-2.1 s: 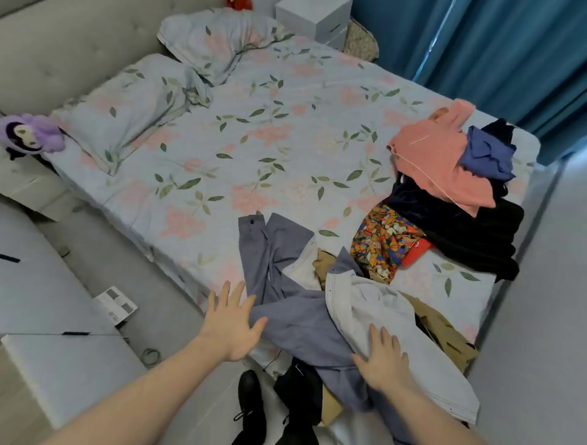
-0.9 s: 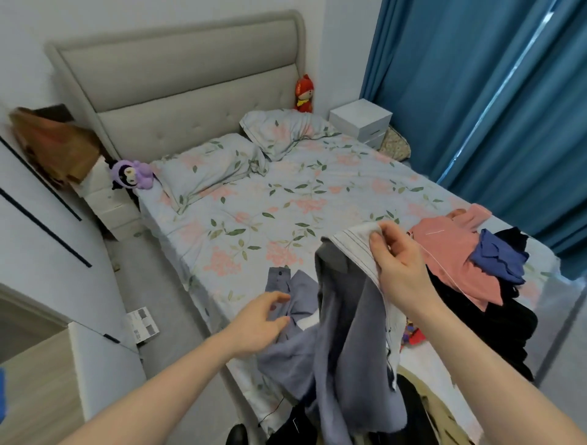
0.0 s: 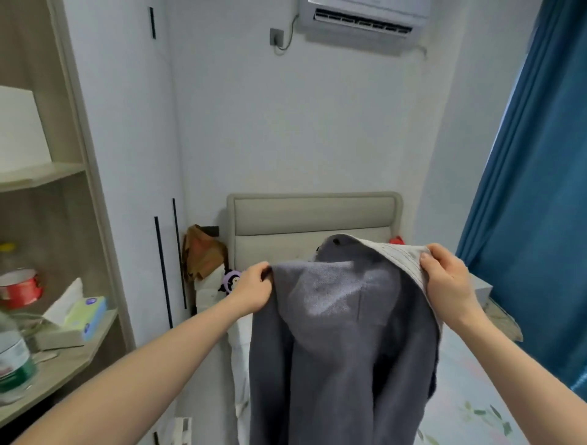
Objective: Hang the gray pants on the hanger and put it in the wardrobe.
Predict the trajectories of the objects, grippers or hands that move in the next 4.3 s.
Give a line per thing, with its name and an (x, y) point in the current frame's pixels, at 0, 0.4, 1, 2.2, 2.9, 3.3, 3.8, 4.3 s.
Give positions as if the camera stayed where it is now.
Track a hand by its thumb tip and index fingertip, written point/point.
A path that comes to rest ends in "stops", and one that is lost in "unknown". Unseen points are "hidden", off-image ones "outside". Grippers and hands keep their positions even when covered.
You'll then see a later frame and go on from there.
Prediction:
gray collared garment: (344, 344) (297, 324) (245, 313) (259, 265) (239, 243) (230, 237) (231, 242) (241, 247)
white wardrobe door with black handle: (156, 202) (156, 202) (156, 202) (156, 202) (156, 202) (157, 199) (159, 201) (172, 194)
left hand: (266, 276)/(273, 282) (269, 235)/(266, 246) (233, 239)/(233, 247) (235, 266)/(235, 270) (177, 237)/(178, 235) (165, 237)/(164, 236) (167, 238)/(166, 238) (184, 231)/(182, 233)
right hand: (422, 254)/(422, 271) (365, 279)/(371, 270) (277, 242)/(274, 246) (249, 193)/(246, 198) (236, 205)/(236, 208) (229, 203)/(229, 205) (235, 206)/(234, 208) (248, 208)/(247, 210)

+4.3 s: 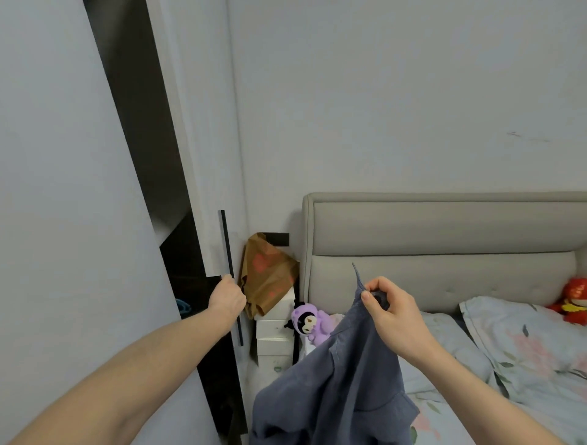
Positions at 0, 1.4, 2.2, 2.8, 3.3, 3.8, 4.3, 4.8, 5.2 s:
gray collared garment: (344, 390) (351, 323) (315, 375) (253, 369) (232, 356) (228, 338) (227, 340) (245, 354) (257, 394)
white wardrobe door with black handle: (211, 220) (258, 201) stops
pink hanger: hidden (179, 274) (179, 274) (179, 274) (179, 274) (170, 275) (180, 253) (238, 256) (274, 278)
left hand: (226, 301)/(225, 301) (312, 264)/(313, 264) (300, 336)/(309, 333) (226, 322)/(227, 324) (205, 321)/(198, 327) (204, 319)/(199, 323) (209, 319)/(204, 323) (228, 315)/(236, 318) (258, 314)/(237, 314)
right hand: (364, 291)/(365, 301) (366, 268)/(365, 273) (307, 299)/(302, 304) (282, 319)/(266, 317) (209, 277)/(214, 265) (189, 283)/(189, 274) (208, 259)/(204, 262) (277, 295)/(271, 288) (310, 332)/(303, 320)

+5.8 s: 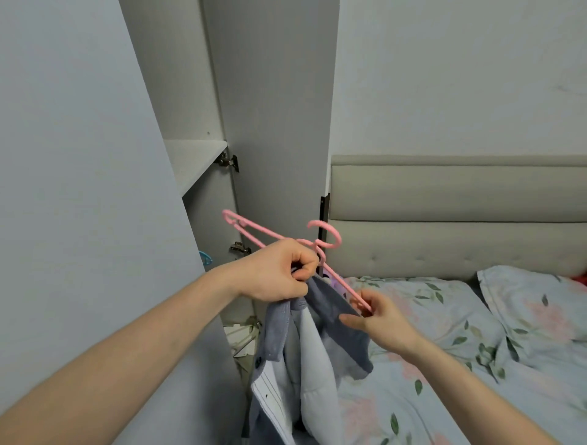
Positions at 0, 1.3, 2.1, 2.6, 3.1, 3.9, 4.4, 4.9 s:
gray collared garment: (307, 358) (317, 311) (286, 329) (308, 312) (320, 299) (319, 300) (293, 320) (284, 305)
pink hanger: (298, 243) (374, 228) (379, 291) (363, 277) (371, 264) (388, 260) (367, 273) (361, 234)
left hand: (295, 285)/(290, 277) (311, 230)/(311, 240) (300, 217)/(291, 225) (332, 183)/(334, 196) (345, 187)/(364, 197) (365, 205)/(348, 213) (335, 232)/(313, 239) (315, 196)/(295, 207)
right hand: (341, 319)/(360, 315) (397, 297)/(423, 299) (428, 324)/(468, 352) (400, 314)/(421, 344) (389, 295)/(411, 331) (404, 290)/(410, 327) (377, 315)/(389, 338) (362, 318)/(397, 296)

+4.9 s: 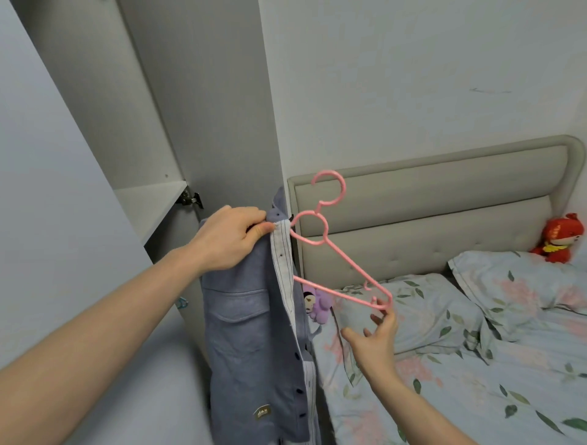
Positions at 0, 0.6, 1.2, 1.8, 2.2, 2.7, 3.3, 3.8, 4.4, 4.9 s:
gray collared garment: (259, 335) (276, 313) (341, 270) (334, 280) (298, 280) (310, 273) (311, 292) (313, 317) (298, 329) (266, 301)
pink hanger: (316, 252) (297, 230) (298, 213) (337, 226) (308, 200) (288, 177) (295, 192) (295, 199) (277, 234) (241, 237)
left hand: (271, 223)/(254, 236) (257, 200)/(242, 219) (253, 228)/(254, 232) (287, 229)/(274, 234) (260, 215)/(255, 213) (242, 198)/(245, 187) (262, 231)/(267, 190) (285, 240)/(297, 228) (203, 247)/(217, 228) (163, 216)/(160, 212)
right hand: (341, 330)/(369, 302) (365, 272)/(365, 280) (396, 106)/(400, 112) (439, 129)/(445, 136) (329, 239)/(339, 259) (369, 197)/(376, 177) (372, 228)/(386, 247) (347, 261)/(364, 274) (316, 279)/(332, 286) (275, 266)/(284, 276)

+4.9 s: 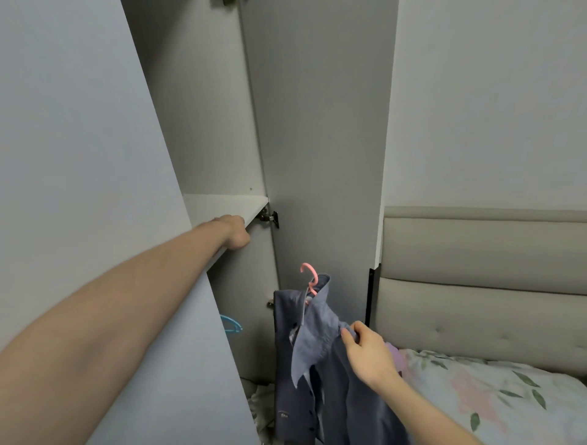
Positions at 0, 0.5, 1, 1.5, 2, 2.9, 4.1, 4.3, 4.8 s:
gray collared garment: (326, 372) (303, 336) (278, 315) (249, 302) (251, 305) (252, 313) (253, 320) stops
pink hanger: (312, 280) (273, 263) (241, 245) hidden hidden hidden hidden hidden hidden
blue hanger: (231, 324) (231, 324) (231, 324) (231, 324) (231, 324) (231, 324) (236, 290) (261, 299) (366, 384)
left hand: (235, 239)/(235, 232) (237, 220)/(243, 222) (241, 226)/(243, 218) (241, 225)/(243, 217) (243, 224)/(244, 216) (242, 219)/(242, 215) (239, 222)/(240, 218) (242, 218)/(244, 212) (310, 327)/(319, 309)
right hand: (346, 328)/(355, 346) (304, 294)/(310, 305) (267, 268)/(272, 278) (244, 259)/(247, 265) (245, 265)/(248, 270) (262, 285)/(261, 283) (266, 291)/(266, 301) (304, 301)/(304, 313) (446, 418)/(434, 426)

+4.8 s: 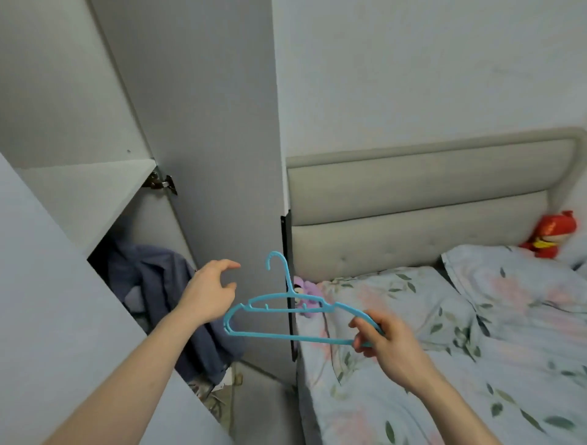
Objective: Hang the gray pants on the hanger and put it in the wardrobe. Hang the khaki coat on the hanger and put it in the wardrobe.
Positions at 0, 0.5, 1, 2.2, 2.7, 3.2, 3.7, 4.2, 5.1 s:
blue hanger: (293, 317) (427, 428) outside hidden hidden hidden hidden hidden hidden
left hand: (232, 285)/(239, 266) (339, 360)/(338, 369) outside unknown
right hand: (358, 320)/(350, 329) outside unknown

